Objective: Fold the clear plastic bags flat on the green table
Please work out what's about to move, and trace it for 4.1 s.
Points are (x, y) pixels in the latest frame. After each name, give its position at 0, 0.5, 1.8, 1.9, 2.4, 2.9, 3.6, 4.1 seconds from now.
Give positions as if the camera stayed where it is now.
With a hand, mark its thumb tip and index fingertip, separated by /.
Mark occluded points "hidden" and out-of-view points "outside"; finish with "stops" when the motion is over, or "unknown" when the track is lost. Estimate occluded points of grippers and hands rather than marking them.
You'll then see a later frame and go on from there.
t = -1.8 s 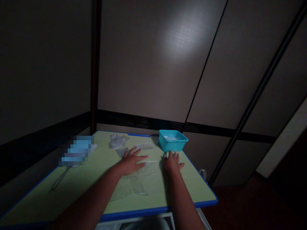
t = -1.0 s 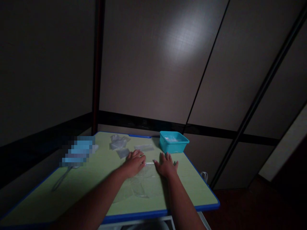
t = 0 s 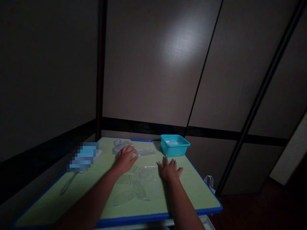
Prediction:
clear plastic glove: (142, 183) (137, 184) (135, 183) (134, 183) (142, 180) stops
left hand: (137, 157)/(138, 154) (121, 174)/(128, 163) (120, 174)/(122, 157) (120, 169)/(123, 156) (114, 158)/(114, 156) (115, 159)/(114, 161) (128, 167)/(129, 155) (125, 163)/(126, 159)
right hand: (160, 161)/(167, 156) (147, 168)/(149, 157) (143, 169)/(145, 159) (144, 169)/(145, 159) (173, 156)/(174, 156) (181, 160)/(182, 164) stops

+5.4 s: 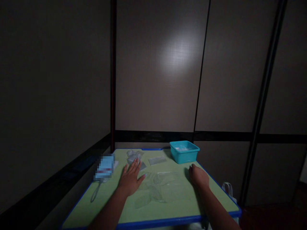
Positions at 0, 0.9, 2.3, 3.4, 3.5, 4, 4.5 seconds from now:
left hand: (144, 175)/(142, 162) (144, 175)/(142, 162) (141, 175)/(141, 166) (138, 176)/(139, 172) stops

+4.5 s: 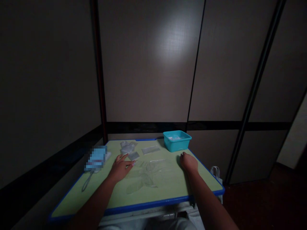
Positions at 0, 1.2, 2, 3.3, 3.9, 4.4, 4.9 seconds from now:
clear plastic glove: (133, 155) (132, 154) (124, 161) (121, 156) (132, 152) (137, 154) (129, 159)
left hand: (132, 165)/(133, 163) (132, 163)/(132, 157) (122, 155)/(122, 158) (120, 150)/(129, 151) (125, 153)/(127, 157) (119, 149)/(124, 158) (131, 159)/(132, 156)
right hand: (182, 156)/(183, 158) (181, 155)/(183, 158) (182, 155)/(184, 159) (125, 158)/(127, 149) (142, 144)/(141, 153) (151, 144)/(149, 150) (141, 144)/(144, 143)

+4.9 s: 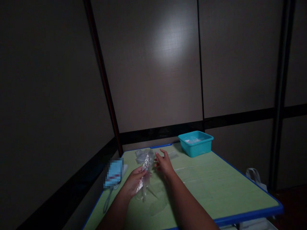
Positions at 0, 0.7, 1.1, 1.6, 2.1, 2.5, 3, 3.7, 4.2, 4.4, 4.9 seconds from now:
clear plastic glove: (146, 172) (148, 161) (147, 162) (146, 159) (145, 157) stops
left hand: (148, 171)/(149, 166) (147, 168)/(148, 160) (137, 163)/(140, 162) (130, 160)/(134, 157) (128, 163)/(127, 156) (160, 178)/(159, 162) (164, 182)/(162, 163) (158, 175)/(156, 160) (154, 179)/(152, 166) (157, 185)/(154, 167) (163, 191)/(159, 170)
right hand: (157, 152)/(159, 150) (149, 162)/(151, 166) (157, 156)/(158, 154) (156, 156)/(156, 150) (162, 151)/(164, 145) (155, 154)/(145, 158) (152, 162)/(147, 157) (162, 149)/(151, 154) (171, 147)/(160, 145) (172, 147)/(165, 144) (182, 179)/(180, 168)

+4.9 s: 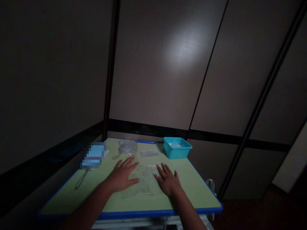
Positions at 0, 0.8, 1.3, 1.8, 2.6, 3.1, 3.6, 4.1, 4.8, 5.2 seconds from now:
clear plastic glove: (146, 181) (143, 179) (144, 179) (150, 175) (153, 177) (149, 174) (148, 173) (148, 173) (149, 173) (152, 172)
left hand: (138, 180)/(139, 162) (126, 182)/(129, 168) (125, 180)/(129, 168) (143, 192)/(150, 180) (141, 180)/(145, 173) (138, 170)/(137, 174) (142, 164)/(137, 170) (136, 167)/(136, 170) (136, 167)/(135, 171) (148, 172)/(149, 165)
right hand: (157, 174)/(158, 165) (169, 172)/(170, 164) (152, 203)/(148, 194) (153, 195)/(147, 189) (168, 191)/(166, 185) (167, 172)/(168, 177) (165, 171)/(167, 173) (170, 168)/(170, 170) (170, 169)/(170, 170) (172, 164)/(172, 166)

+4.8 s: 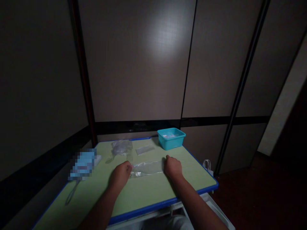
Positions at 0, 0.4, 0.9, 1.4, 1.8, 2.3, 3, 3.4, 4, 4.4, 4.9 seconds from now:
left hand: (131, 167)/(131, 170) (143, 168)/(144, 161) (126, 162)/(128, 153) (162, 185)/(161, 167) (162, 178)/(159, 164) (162, 171)/(163, 161) (160, 169)/(161, 163) (160, 169)/(162, 163) (160, 169)/(161, 162) (160, 169)/(157, 160) (159, 168)/(157, 161)
right hand: (167, 160)/(167, 161) (167, 156)/(168, 157) (164, 160)/(165, 158) (159, 166)/(157, 155) (172, 161)/(171, 152) (167, 158)/(174, 150) unknown

